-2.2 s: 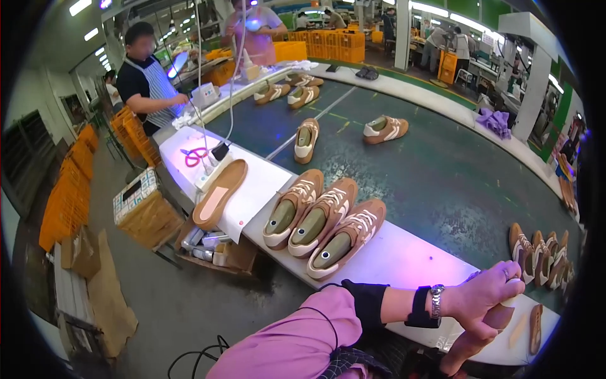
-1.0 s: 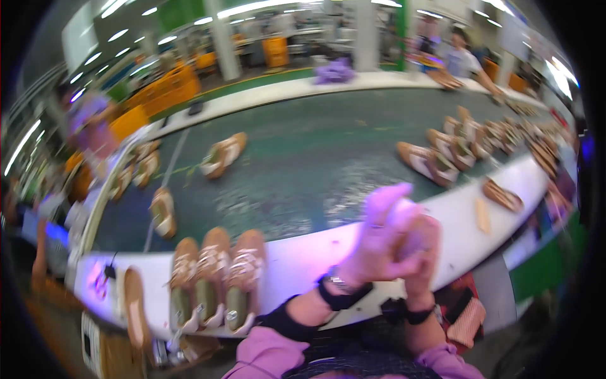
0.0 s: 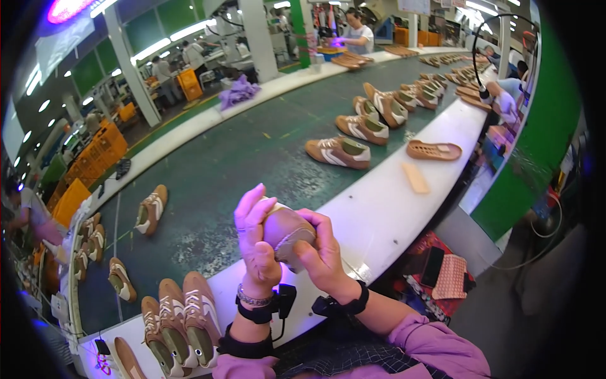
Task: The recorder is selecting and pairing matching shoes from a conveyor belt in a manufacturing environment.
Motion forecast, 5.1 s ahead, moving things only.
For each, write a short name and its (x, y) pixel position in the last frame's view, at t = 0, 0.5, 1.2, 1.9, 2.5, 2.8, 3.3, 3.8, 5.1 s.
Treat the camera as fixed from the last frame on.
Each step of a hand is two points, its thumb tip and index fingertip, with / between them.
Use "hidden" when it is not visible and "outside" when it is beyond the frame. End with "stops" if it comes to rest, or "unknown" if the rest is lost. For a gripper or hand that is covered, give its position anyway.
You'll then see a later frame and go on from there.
brown sneaker with white stripes: (287, 234) (289, 233) (293, 232) (298, 228) (390, 234) (397, 191) (389, 176) (405, 166) (413, 170)
brown sneaker with white stripes: (338, 152) (338, 152) (338, 152) (338, 152) (338, 152) (338, 152) (338, 152) (338, 152) (306, 178)
thin white pen: hidden hidden hidden (383, 266) (436, 255) (451, 231) hidden hidden hidden
left hand: (264, 247)/(270, 200) (265, 247)/(272, 201) (304, 242)/(266, 193) (311, 246)/(273, 184) (393, 247)/(394, 206) (410, 250)/(415, 207) (326, 244)/(318, 224) (263, 232)/(261, 227) (273, 234)/(273, 232)
right hand: (295, 246)/(299, 217) (286, 251)/(302, 218) (335, 255)/(342, 232) (389, 271)/(378, 260) (430, 249)/(434, 250) (441, 240)/(445, 231) (399, 205)/(402, 180) (416, 174)/(422, 159) (322, 174)/(315, 181)

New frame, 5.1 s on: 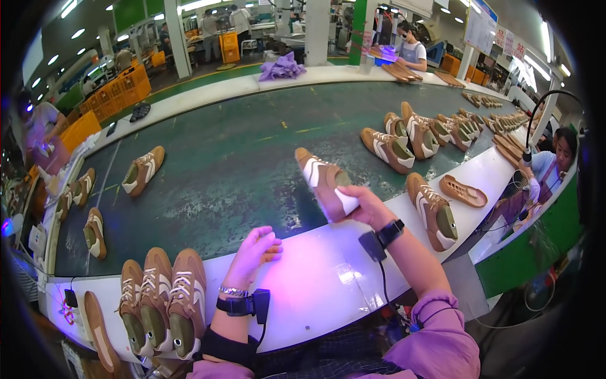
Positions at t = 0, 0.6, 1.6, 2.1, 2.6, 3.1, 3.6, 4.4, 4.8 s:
brown sneaker with white stripes: (324, 184) (252, 220) (266, 222) (273, 230) (282, 235) (277, 234) (277, 233) (274, 237) (272, 240)
thin white pen: hidden hidden (316, 259) (320, 271) hidden hidden hidden hidden hidden
left hand: (272, 235)/(272, 230) (224, 217)/(244, 206) (243, 233)/(270, 213) (247, 235)/(284, 215) (255, 227)/(286, 215) (255, 225)/(272, 214) stops
right hand: (342, 186)/(332, 190) (289, 220)/(276, 224) (290, 273)/(300, 219) (293, 284)/(304, 228) (366, 240)/(377, 207) (442, 224)/(454, 212) (442, 223)/(455, 214) (439, 224)/(453, 213) (411, 191)/(424, 178)

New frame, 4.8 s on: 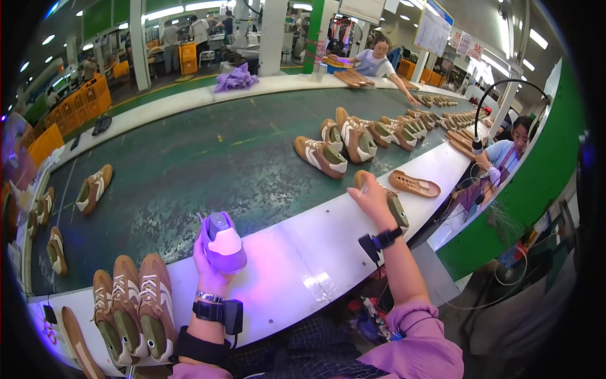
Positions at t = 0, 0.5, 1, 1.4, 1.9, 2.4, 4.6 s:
brown sneaker with white stripes: (222, 243) (224, 247) (227, 241) (240, 238) (202, 282) (180, 295) (180, 295)
brown sneaker with white stripes: (320, 156) (311, 156) (307, 165) (275, 245) (240, 280) (228, 284) (205, 269)
thin white pen: hidden hidden hidden (316, 254) (288, 302) hidden hidden
left hand: (205, 231)/(218, 220) (204, 234)/(217, 221) (206, 232)/(220, 224) (219, 228)/(234, 221) (190, 283)/(207, 273) (130, 327)/(105, 306) unknown
right hand: (350, 190)/(363, 177) (328, 164)/(333, 159) (322, 164)/(324, 168) (303, 260)/(314, 246) (269, 307)/(284, 293) (243, 310)/(253, 270) (417, 316)/(441, 280)

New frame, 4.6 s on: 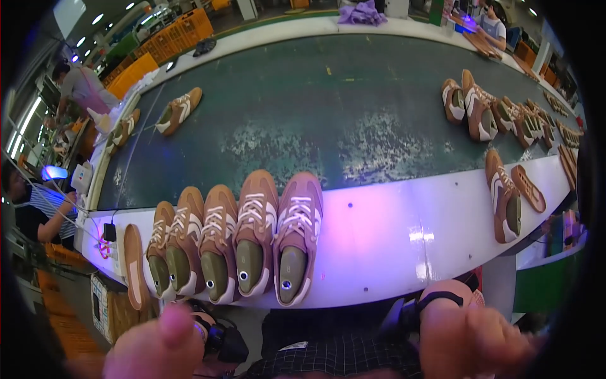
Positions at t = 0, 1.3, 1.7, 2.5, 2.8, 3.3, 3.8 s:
brown sneaker with white stripes: (256, 232) (256, 232) (256, 232) (256, 232) (256, 232) (269, 225) (269, 239)
brown sneaker with white stripes: (297, 237) (289, 238) (286, 236) (334, 221) (362, 197) (364, 203) (366, 210)

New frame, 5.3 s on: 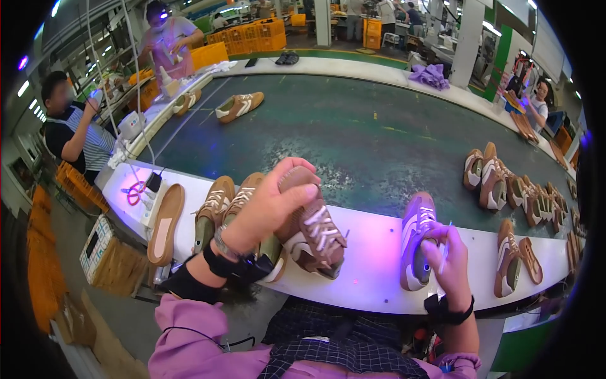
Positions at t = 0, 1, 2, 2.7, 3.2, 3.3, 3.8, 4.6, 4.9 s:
brown sneaker with white stripes: (311, 226) (335, 288) (351, 243) (352, 221) (347, 227) (350, 227) (354, 225) (361, 236) (331, 232)
brown sneaker with white stripes: (418, 239) (402, 237) stops
thin white pen: (447, 243) (355, 288) hidden hidden hidden hidden hidden hidden hidden
left hand: (315, 190)/(315, 173) (330, 284)/(327, 231) (343, 280)/(333, 215) (337, 251)/(319, 234) (335, 256)/(320, 249) (336, 257)/(323, 251) (339, 245)/(321, 238) (343, 248)/(330, 221) (313, 228)/(306, 205)
right hand: (425, 247)/(433, 232) (317, 299)/(326, 244) (298, 268)/(298, 216) (360, 223)/(345, 203) (338, 227)/(341, 207) (338, 226)/(341, 207) (332, 224)/(331, 203) (331, 218)/(322, 199) (341, 224)/(334, 199)

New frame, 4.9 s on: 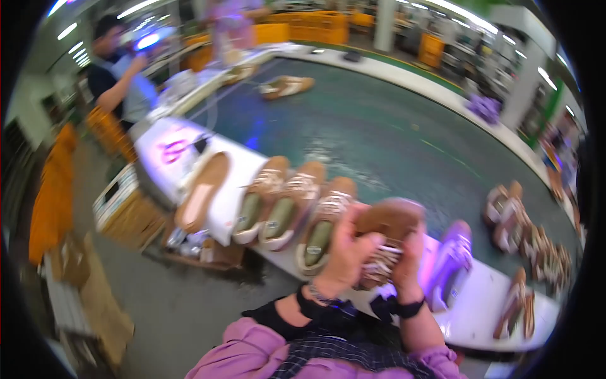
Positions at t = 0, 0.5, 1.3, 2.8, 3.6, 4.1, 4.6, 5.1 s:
brown sneaker with white stripes: (385, 242) (379, 242) (358, 216) (373, 228) (363, 242) stops
brown sneaker with white stripes: (449, 264) (449, 264) (449, 264) (449, 262) (434, 248) (433, 253) (201, 235) (192, 188)
left hand: (379, 236)/(375, 210) (376, 240)/(375, 203) (380, 234)/(381, 205) (388, 280)/(390, 231) (422, 310)/(408, 243) (414, 303)/(411, 240) (237, 294)/(194, 225) (193, 203)/(185, 173)
right hand: (409, 238)/(399, 210) (407, 242)/(403, 225) (385, 231)/(392, 217) (440, 287)/(449, 271) (391, 298)/(433, 283) (425, 307)/(441, 280) (428, 286)/(432, 273) (426, 283)/(427, 276)

